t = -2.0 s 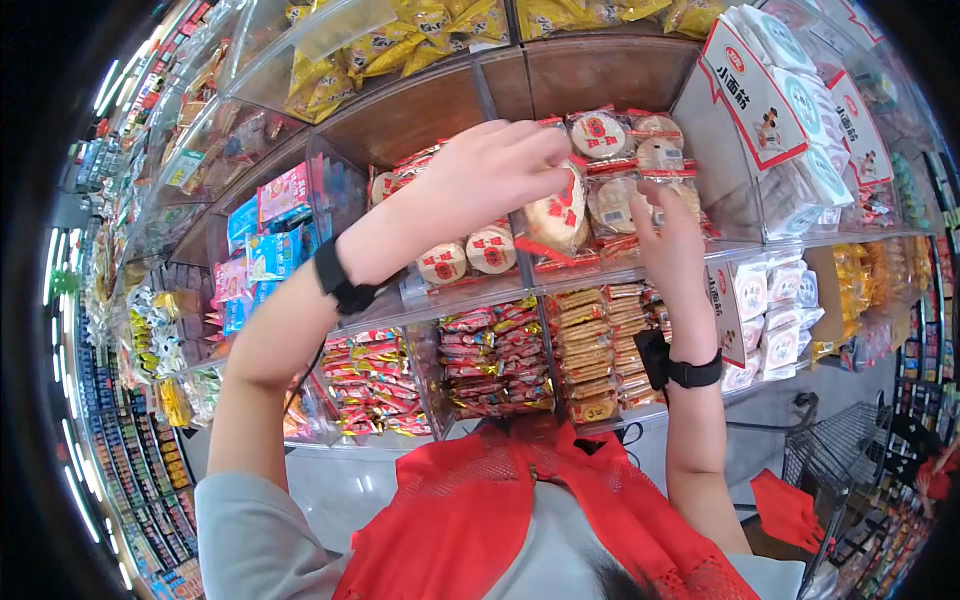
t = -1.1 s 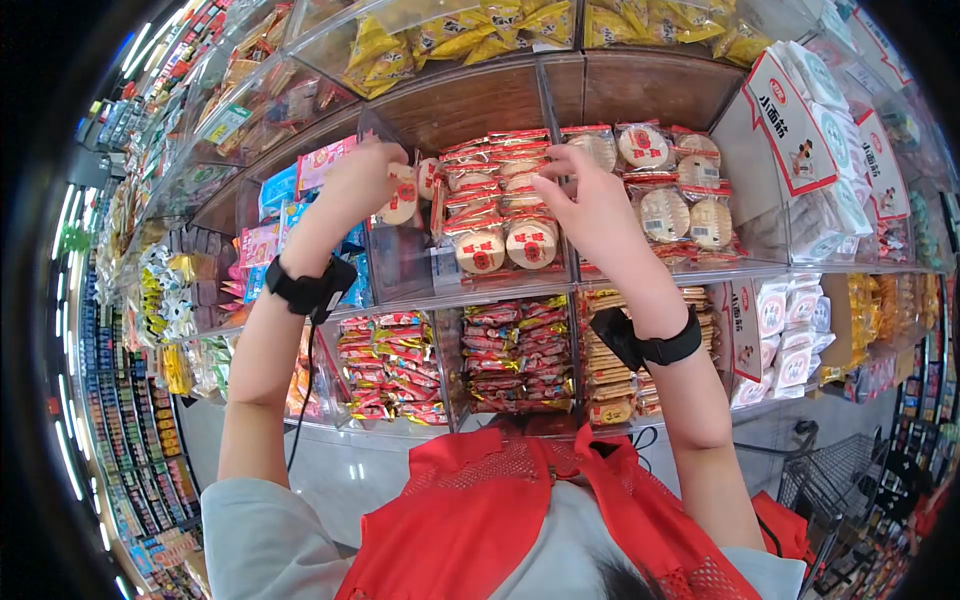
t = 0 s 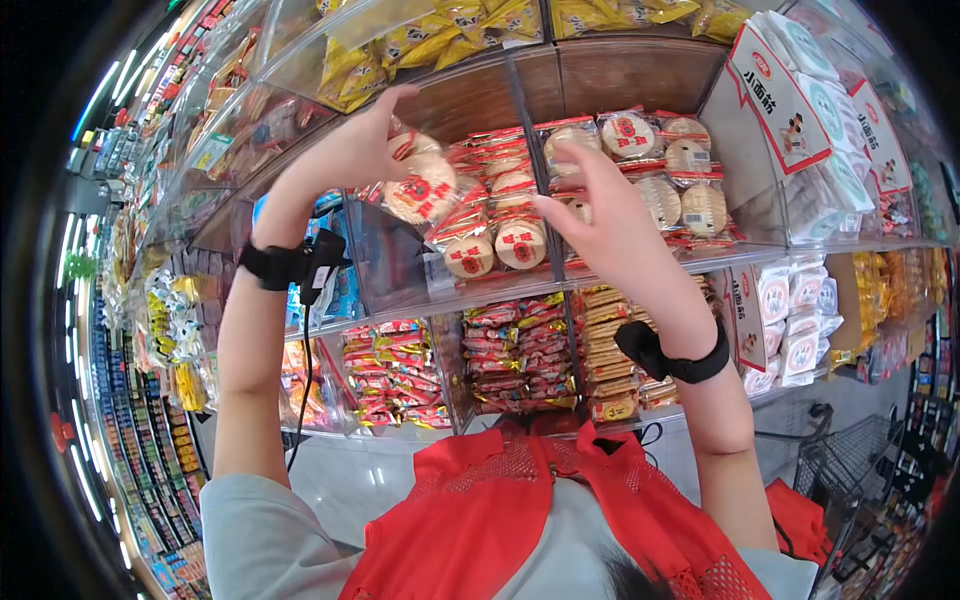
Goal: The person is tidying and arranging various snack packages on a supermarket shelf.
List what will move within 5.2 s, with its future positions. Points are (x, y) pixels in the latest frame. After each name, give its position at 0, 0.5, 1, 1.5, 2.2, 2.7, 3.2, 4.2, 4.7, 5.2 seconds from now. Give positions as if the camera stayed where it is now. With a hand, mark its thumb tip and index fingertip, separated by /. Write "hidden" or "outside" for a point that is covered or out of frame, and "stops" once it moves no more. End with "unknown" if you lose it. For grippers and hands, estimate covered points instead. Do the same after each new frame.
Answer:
round rice cracker pack with red edges: (420, 189) (487, 219) (501, 254) (523, 251) (523, 252) (525, 252) (522, 252) (528, 242) (512, 242) (478, 236)
round rice cracker pack with red edges: (413, 150) hidden hidden hidden hidden hidden hidden hidden hidden (421, 206)
round rice cracker pack with red edges: hidden (400, 183) (400, 183) (403, 173) (404, 165) (454, 133) (406, 183) (418, 179) stops
left hand: (394, 172)/(406, 101) (478, 238)/(495, 154) (465, 261)/(498, 184) (419, 187)/(409, 179) (398, 157)/(394, 140) (445, 122)/(450, 107) (393, 167)/(389, 163) (408, 158)/(390, 166) (501, 199)/(526, 175) (387, 188)/(406, 167)
right hand: (546, 201)/(559, 149) (487, 251)/(510, 201) (495, 282)/(524, 229) (523, 264)/(551, 226) (523, 268)/(549, 226) (525, 269)/(550, 227) (523, 267)/(548, 226) (527, 258)/(550, 219) (544, 213)/(531, 192) (505, 198)/(520, 182)

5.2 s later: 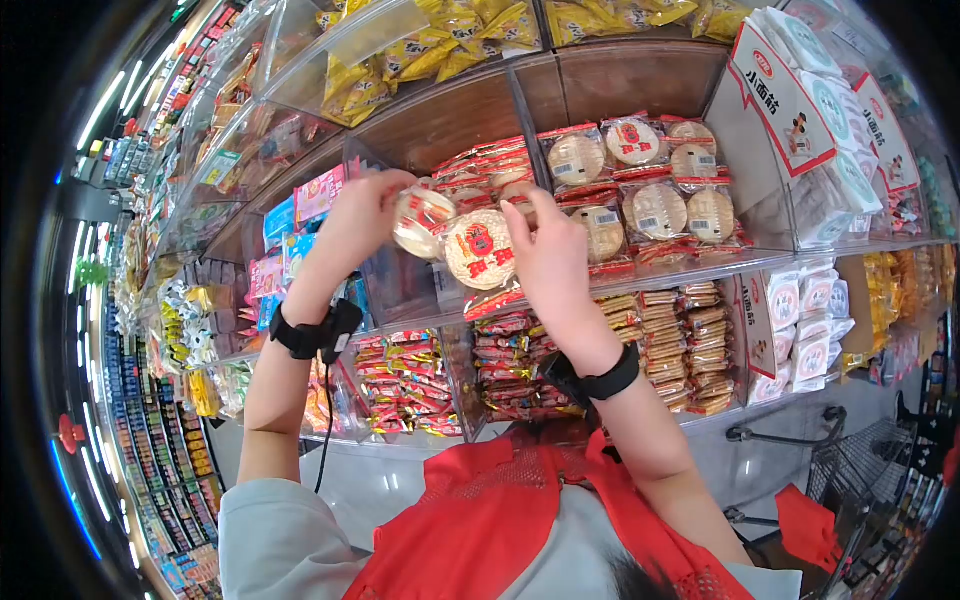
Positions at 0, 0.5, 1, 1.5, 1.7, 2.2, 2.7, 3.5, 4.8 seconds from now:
round rice cracker pack with red edges: (482, 249) (523, 235) (521, 237) (512, 237) (492, 257) (405, 273) (409, 276) (451, 227) (436, 275)
round rice cracker pack with red edges: (423, 222) (418, 232) (430, 237) stops
left hand: (392, 203)/(410, 181) (404, 212)/(396, 211) (415, 232)/(414, 224) (440, 166)/(434, 172) (497, 215)/(516, 188) (398, 259)/(402, 246) (401, 261)/(390, 254) (432, 252)/(443, 218) (431, 243)/(433, 238)
right hand: (507, 211)/(522, 194) (562, 193)/(544, 189) (558, 196)/(542, 197) (547, 205)/(544, 197) (523, 227)/(527, 206) (528, 229)/(526, 208) (529, 230)/(526, 212) (464, 252)/(484, 214) (481, 247)/(485, 246)

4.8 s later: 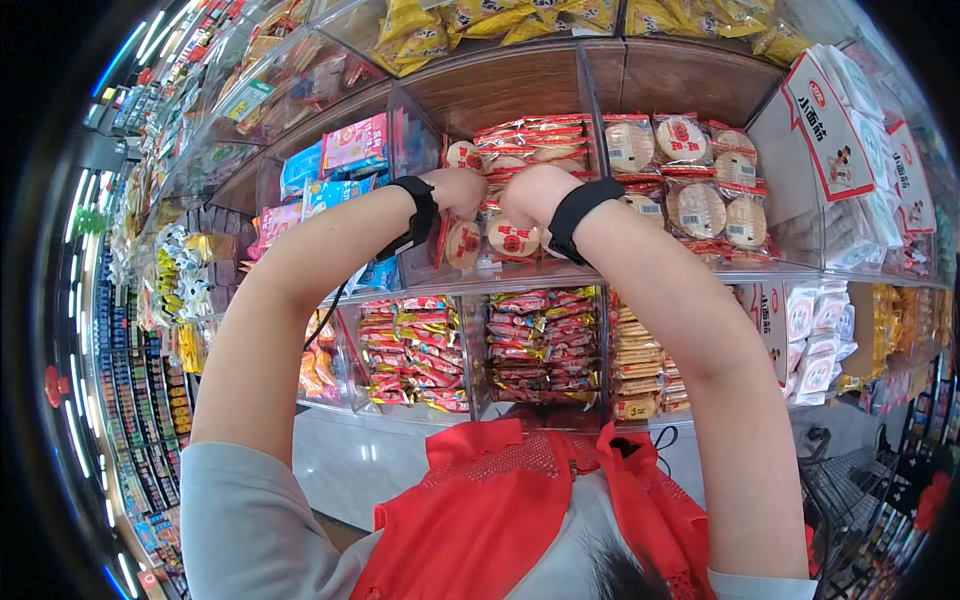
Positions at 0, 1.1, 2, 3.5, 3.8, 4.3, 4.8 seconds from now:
bunch of round rice cracker packs: (681, 139) (681, 139) (607, 269) (677, 287) (693, 323) (737, 331) (788, 317)
round rice cracker pack with red edges: (698, 208) (698, 213) hidden (836, 282) (824, 389) hidden hidden
round rice cracker pack with red edges: (627, 145) (627, 145) (627, 145) (627, 145) (627, 145) (627, 145) (682, 132)
left hand: (462, 209)/(465, 204) (663, 274)/(657, 253) (642, 317)/(631, 281) (694, 331)/(670, 272) (728, 341)/(723, 305) (792, 272)/(791, 251) (652, 169)/(657, 132)
right hand: (528, 218)/(529, 217) (714, 238)/(713, 197) (699, 233)/(678, 178) (839, 299)/(844, 270) (825, 398)/(841, 369) (786, 313)/(793, 265) (844, 292)/(809, 273)

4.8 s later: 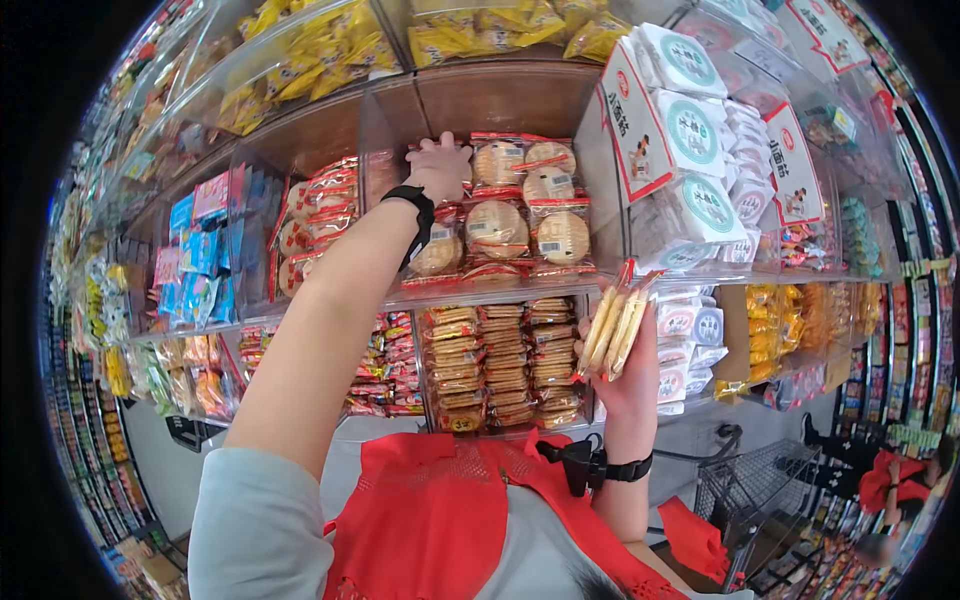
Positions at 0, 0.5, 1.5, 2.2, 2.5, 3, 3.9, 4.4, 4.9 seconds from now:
bunch of round rice cracker packs: (615, 328) (618, 322) (613, 309) (608, 312) (609, 312) (609, 311) (605, 310) (601, 312) (616, 318)
round rice cracker pack with red edges: (446, 162) (499, 135) hidden hidden hidden hidden hidden hidden hidden
round rice cracker pack with red edges: hidden (452, 167) (473, 227) (441, 150) (437, 153) (428, 145) (446, 168) stops
left hand: (454, 193)/(467, 155) (485, 126)/(513, 98) (465, 225)/(461, 192) (431, 163)/(418, 157) (421, 162)/(406, 154) (447, 181)/(447, 172) (426, 250)/(423, 226) (401, 269)/(417, 247) (449, 247)/(466, 240)

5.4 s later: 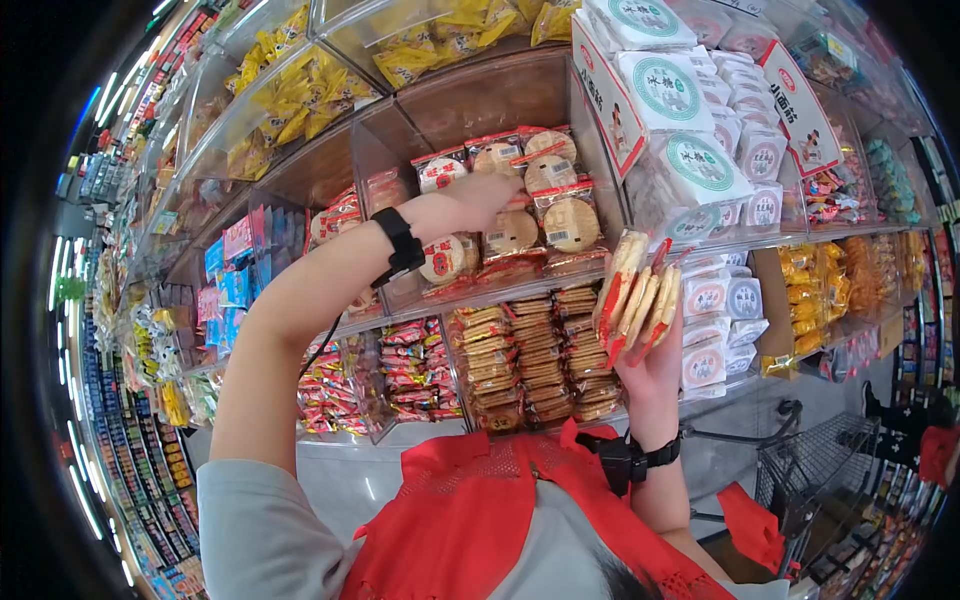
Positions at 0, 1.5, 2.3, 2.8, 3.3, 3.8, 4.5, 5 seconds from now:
round rice cracker pack with red edges: (502, 199) (512, 224) (503, 219) hidden hidden hidden hidden hidden
round rice cracker pack with red edges: (510, 234) hidden hidden (486, 234) (490, 217) (508, 231) stops
left hand: (494, 221)/(514, 192) (492, 228)/(478, 244) (502, 265)/(502, 257) (466, 214)/(475, 215) (483, 192)/(477, 188) (507, 237)/(499, 206) (503, 193)/(495, 200) (479, 166)/(500, 143)

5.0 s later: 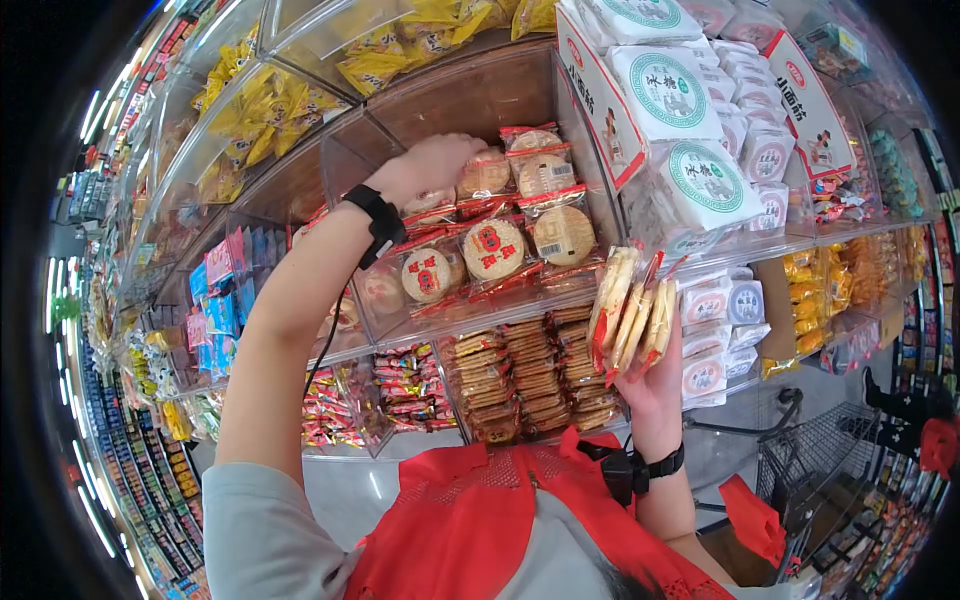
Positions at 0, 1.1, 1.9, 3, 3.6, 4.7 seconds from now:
bunch of round rice cracker packs: (633, 313) (631, 317) (629, 315) (628, 316) (624, 318) (402, 304)
round rice cracker pack with red edges: (483, 175) (497, 164) (497, 164) (497, 164) (495, 174) (412, 204)
round rice cracker pack with red edges: (546, 177) (542, 140) (557, 232) stops
left hand: (462, 173)/(484, 146) (530, 171)/(523, 144) (529, 170)/(553, 144) (521, 120)/(513, 119) (508, 168)/(517, 165) (375, 323)/(372, 294)
right hand: (670, 299)/(627, 273) (669, 297)/(628, 276) (668, 297)/(624, 273) (674, 300)/(635, 278) (671, 301)/(629, 282) (525, 120)/(540, 117)

